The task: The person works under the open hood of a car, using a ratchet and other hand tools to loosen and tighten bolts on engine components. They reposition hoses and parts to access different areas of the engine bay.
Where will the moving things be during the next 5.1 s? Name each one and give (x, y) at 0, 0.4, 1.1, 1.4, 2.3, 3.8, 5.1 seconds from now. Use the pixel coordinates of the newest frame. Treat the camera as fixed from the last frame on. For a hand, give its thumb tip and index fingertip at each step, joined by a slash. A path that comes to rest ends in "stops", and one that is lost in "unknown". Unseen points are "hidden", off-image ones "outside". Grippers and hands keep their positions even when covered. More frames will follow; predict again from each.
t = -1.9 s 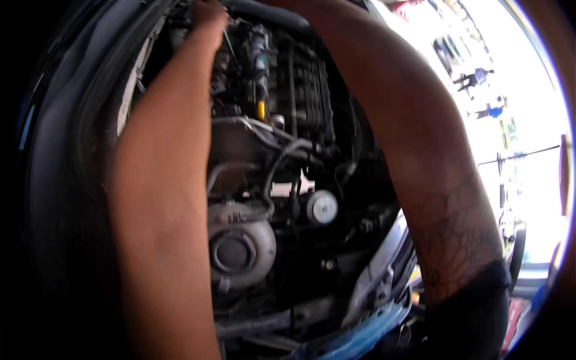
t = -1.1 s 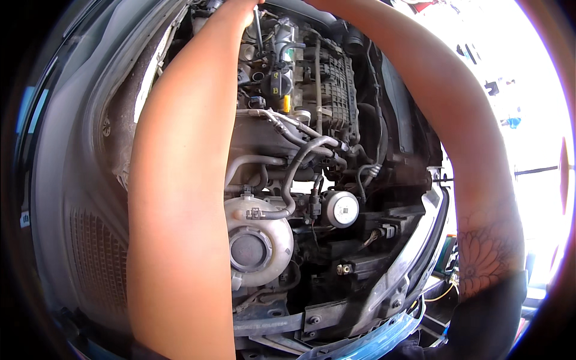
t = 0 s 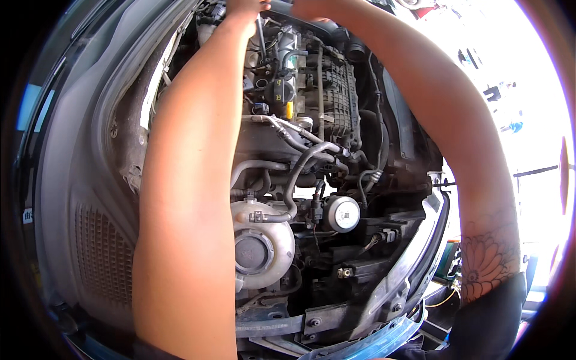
ratchet wrench with long extension bar: (260, 22) (261, 33) (264, 29) (259, 31) (259, 27) (239, 15) (253, 19)
right hand: (288, 20)/(300, 24) (265, 29)/(269, 23) (294, 3)/outside (263, 31)/(275, 37) (283, 33)/(280, 29) (276, 17)/(274, 11) outside

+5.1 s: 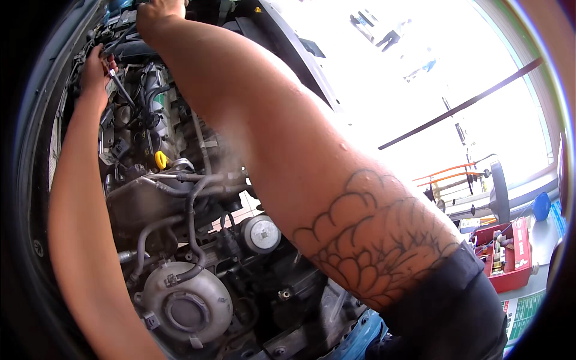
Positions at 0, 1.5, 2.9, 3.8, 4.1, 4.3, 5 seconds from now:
ratchet wrench with long extension bar: (112, 70) (111, 68) (108, 76) (122, 64) (113, 76) (106, 74) (108, 69)
left hand: (102, 46)/(111, 51) (104, 44)/(110, 49) (101, 43)/(108, 43) (107, 42)/(112, 35) (111, 57)/(111, 39) (111, 60)/(113, 47) (106, 60)/(111, 50)
right hand: (139, 25)/(145, 19) (139, 62)/(151, 46) (121, 57)/(125, 47) (136, 113)/(127, 77) (240, 222)/(221, 208) (240, 211)/(225, 194) (225, 219)/(222, 205)

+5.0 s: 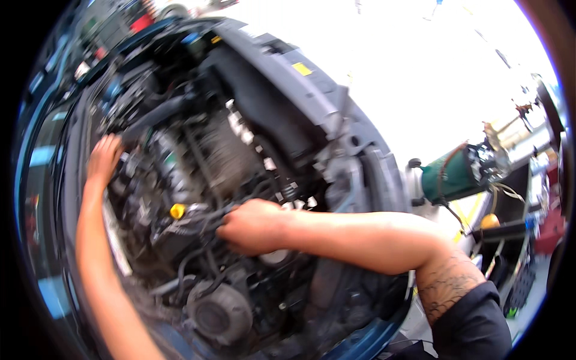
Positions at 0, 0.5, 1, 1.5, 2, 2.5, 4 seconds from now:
ratchet wrench with long extension bar: (123, 155) (109, 171) (114, 168) (122, 161) (118, 163) (118, 163) (114, 168)
left hand: (118, 151)/(118, 142) (103, 151)/(99, 156) (107, 154)/(103, 155) (114, 153)/(111, 151) (113, 142)/(107, 149) (113, 138)/(107, 148) (107, 156)/(102, 156)

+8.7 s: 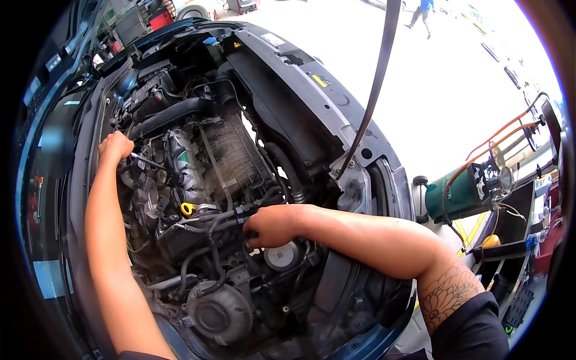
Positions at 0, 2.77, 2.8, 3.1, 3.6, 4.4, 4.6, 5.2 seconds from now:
ratchet wrench with long extension bar: (133, 154) (133, 149) (124, 149) (115, 185) (126, 188) (137, 155) (137, 172) (140, 171)
left hand: (127, 139)/(120, 139) (368, 324)/(359, 352) (365, 328)/outside (366, 329)/outside (368, 329)/outside (370, 329)/outside (380, 329)/outside (378, 333)/outside
right hand: (250, 247)/(250, 235) (148, 145)/(152, 150) (129, 151)/(132, 154) (116, 192)/(104, 186) (117, 195)/(123, 194) (139, 149)/(142, 148) (137, 170)/(139, 167) (119, 182)/(118, 185)

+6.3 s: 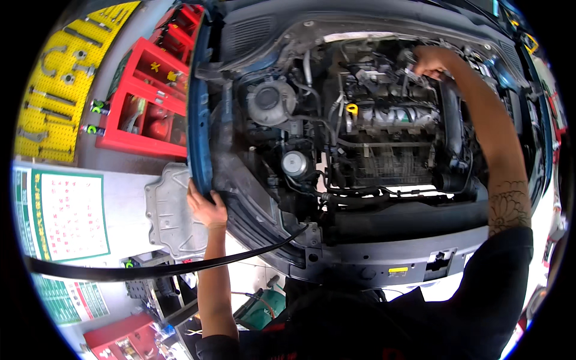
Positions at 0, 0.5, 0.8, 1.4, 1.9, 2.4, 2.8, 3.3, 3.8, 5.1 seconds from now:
ratchet wrench with long extension bar: (409, 67) (413, 72) (402, 60) (421, 58) (417, 66) (409, 62) (415, 59) (414, 60) (414, 56) (405, 58)
right hand: (421, 74)/(420, 70) (421, 80)/(423, 83) (420, 61)/(417, 59) (433, 59)/(428, 54) (431, 69)/(432, 69) (419, 69)/(419, 65) (428, 66)/(425, 59) (418, 69)/(417, 64) (429, 61)/(425, 55) (419, 62)/(417, 56)

